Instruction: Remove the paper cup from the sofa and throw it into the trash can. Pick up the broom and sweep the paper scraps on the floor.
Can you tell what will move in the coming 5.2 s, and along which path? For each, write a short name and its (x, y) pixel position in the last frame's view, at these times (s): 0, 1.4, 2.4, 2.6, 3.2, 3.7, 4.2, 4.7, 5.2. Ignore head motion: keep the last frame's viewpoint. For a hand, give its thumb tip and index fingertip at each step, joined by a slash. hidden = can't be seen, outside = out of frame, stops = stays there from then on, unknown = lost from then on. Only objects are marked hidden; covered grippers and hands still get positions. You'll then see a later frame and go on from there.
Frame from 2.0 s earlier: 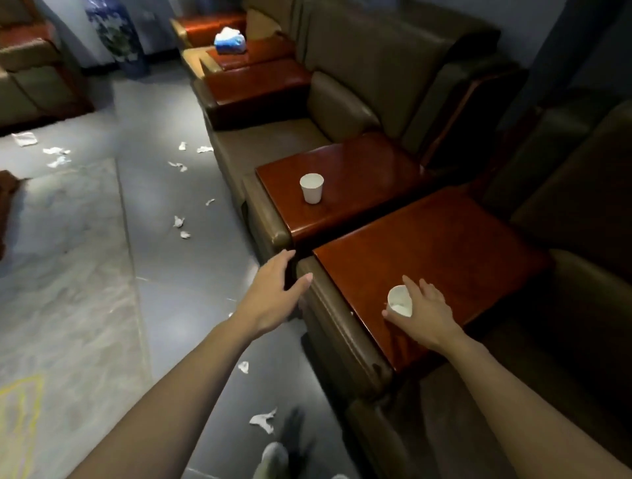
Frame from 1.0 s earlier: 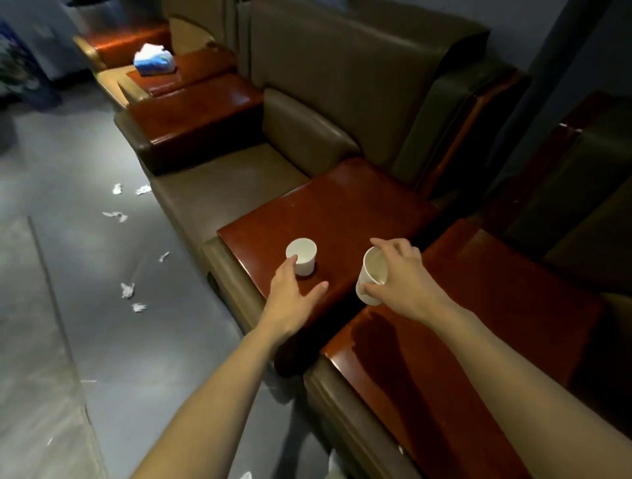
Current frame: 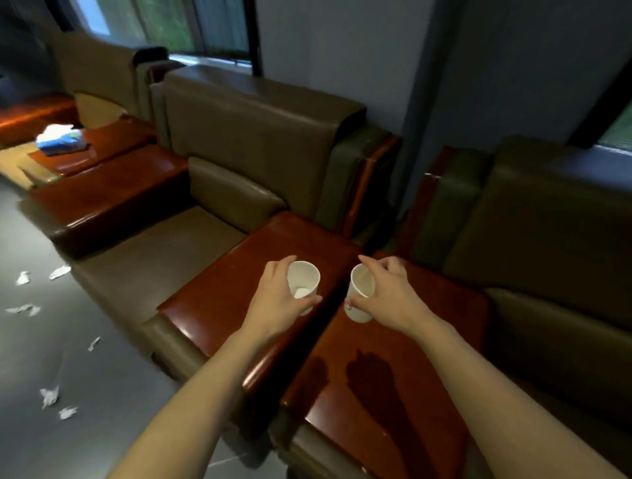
white paper cup: (359, 293) hidden hidden hidden outside outside hidden hidden hidden
white paper cup: (303, 284) hidden hidden hidden outside outside hidden hidden hidden

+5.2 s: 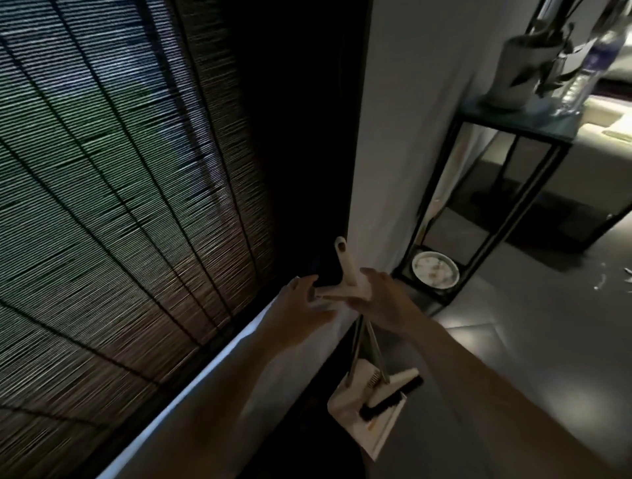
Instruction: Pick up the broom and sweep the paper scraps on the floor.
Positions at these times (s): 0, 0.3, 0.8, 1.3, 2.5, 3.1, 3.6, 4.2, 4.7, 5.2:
broom with metal handle: (373, 341) (373, 341) (373, 341) (366, 337) (331, 342) (315, 333) (343, 328) (423, 431) (472, 469) outside
left hand: (339, 308)/(317, 279) (338, 297)/(311, 268) (353, 291)/(315, 274) (370, 308)/(319, 307) (395, 279)/(386, 323) (391, 280)/(385, 321) (458, 297)/(427, 338) (599, 383)/(561, 423) outside outside
right hand: (348, 298)/(359, 272) (335, 277)/(345, 250) (352, 267)/(345, 239) (368, 282)/(337, 258) (351, 270)/(342, 284) (359, 268)/(352, 275) (389, 249)/(383, 261) (473, 331)/(471, 335) (523, 380)/(507, 382) (555, 403)/(550, 411)

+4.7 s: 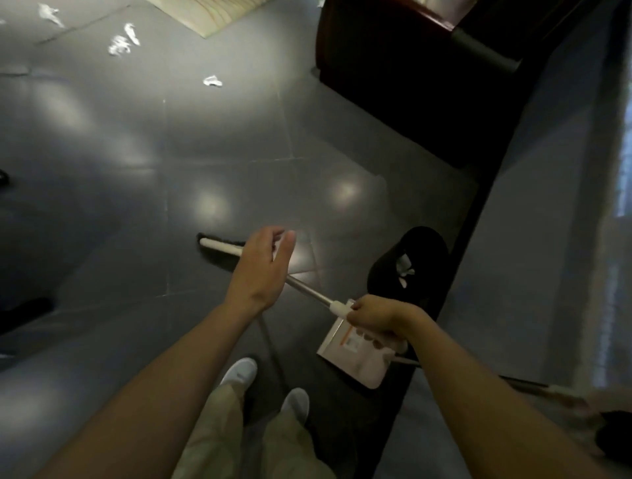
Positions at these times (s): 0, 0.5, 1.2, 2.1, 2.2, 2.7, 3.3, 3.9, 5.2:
broom with metal handle: (301, 286) (303, 243) (216, 93) outside outside outside outside outside hidden
left hand: (294, 230)/(287, 239) (297, 212)/(287, 220) (134, 47)/(122, 56) outside outside outside outside outside unknown
right hand: (348, 316)/(351, 319) (342, 285)/(344, 280) (245, 113)/(249, 123) outside outside outside outside outside unknown

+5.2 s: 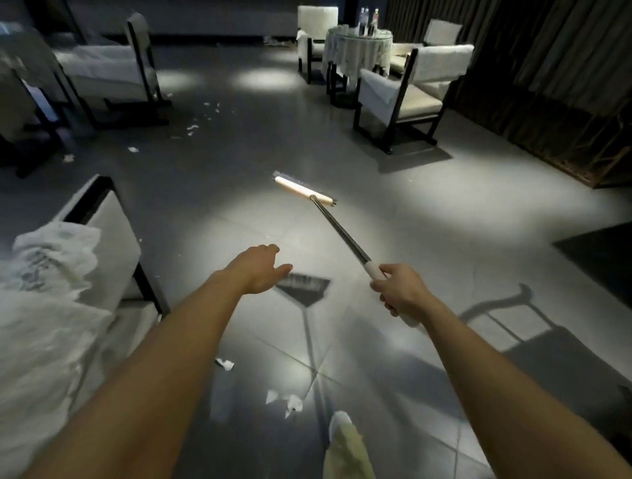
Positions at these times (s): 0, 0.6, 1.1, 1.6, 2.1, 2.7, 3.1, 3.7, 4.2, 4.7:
broom with metal handle: (341, 231) (278, 108) (264, 68) (250, 50) (246, 32) (230, 19) (213, 10) (181, 10) (140, 2) outside
left hand: (290, 265)/(277, 246) (247, 135)/(235, 132) (245, 78)/(237, 77) (233, 57)/(226, 59) (233, 39)/(230, 40) (221, 25)/(217, 26) (207, 17)/(202, 16) (181, 14)/(176, 16) (142, 7)/(137, 9) (105, 6)/(99, 7)
right hand: (375, 283)/(373, 281) (302, 130)/(301, 130) (279, 82)/(281, 85) (263, 60)/(264, 63) (256, 41)/(258, 43) (239, 26)/(240, 28) (222, 16)/(222, 17) (191, 13)/(190, 15) (151, 7)/(150, 8) (111, 3)/(111, 4)

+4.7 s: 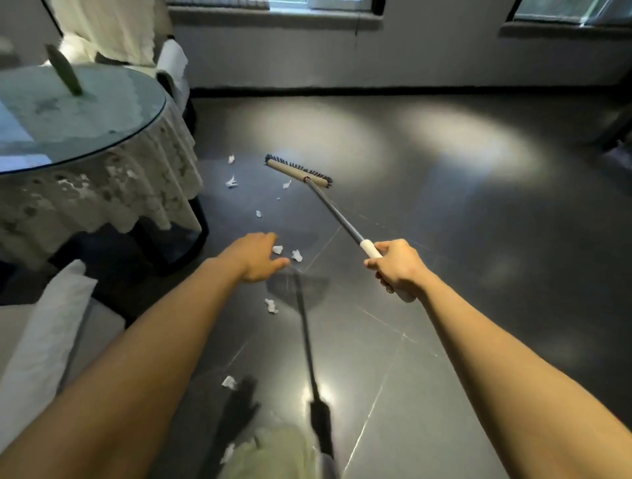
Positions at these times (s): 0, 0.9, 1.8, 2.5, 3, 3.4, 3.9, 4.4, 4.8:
broom with metal handle: (336, 212) (302, 70) (259, 108) (267, 129) (290, 148) (296, 139) (289, 164) (287, 158) (277, 152)
white paper scrap: (231, 159) (231, 159) (231, 159) (240, 170) (247, 181) stops
left hand: (287, 259)/(272, 237) (287, 90)/(274, 89) (253, 116)/(243, 117) (260, 136)/(249, 137) (282, 150)/(270, 152) (275, 156)/(264, 156) (267, 175)/(257, 174) (277, 175)/(268, 172) (276, 172)/(265, 171)
right hand: (369, 263)/(367, 262) (325, 85)/(322, 85) (275, 116)/(275, 117) (286, 138)/(281, 139) (310, 159)/(306, 158) (311, 150)/(306, 151) (302, 179)/(297, 178) (302, 177)/(298, 175) (292, 161)/(288, 162)

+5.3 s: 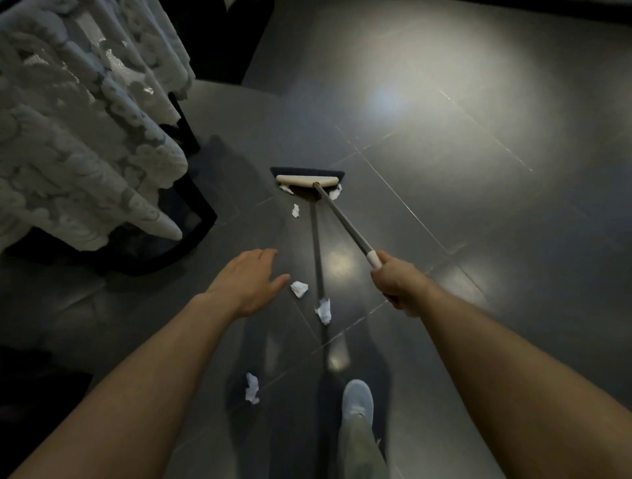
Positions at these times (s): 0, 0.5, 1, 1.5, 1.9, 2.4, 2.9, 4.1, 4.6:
broom with metal handle: (344, 219) (332, 347) (333, 300) (331, 366) outside outside outside outside outside
white paper scrap: (286, 189) (274, 273) (278, 307) (257, 357) outside outside outside outside outside
white paper scrap: (336, 193) (333, 240) (330, 295) hidden hidden hidden hidden hidden hidden
white paper scrap: (299, 288) (299, 288) (299, 288) (299, 288) (285, 333) outside outside outside outside
white paper scrap: (324, 311) (324, 311) (324, 311) (324, 311) (316, 346) outside outside outside outside
white paper scrap: (252, 388) (252, 388) (252, 388) (252, 388) (252, 388) (252, 388) (252, 388) (252, 388) outside
left hand: (290, 272)/(276, 244) (259, 418)/(250, 369) (262, 415)/(249, 370) (233, 477)/(225, 420) outside outside outside unknown
right hand: (382, 271)/(368, 255) (364, 439)/(369, 398) (364, 363)/(352, 344) (372, 444)/(358, 403) outside outside outside outside outside

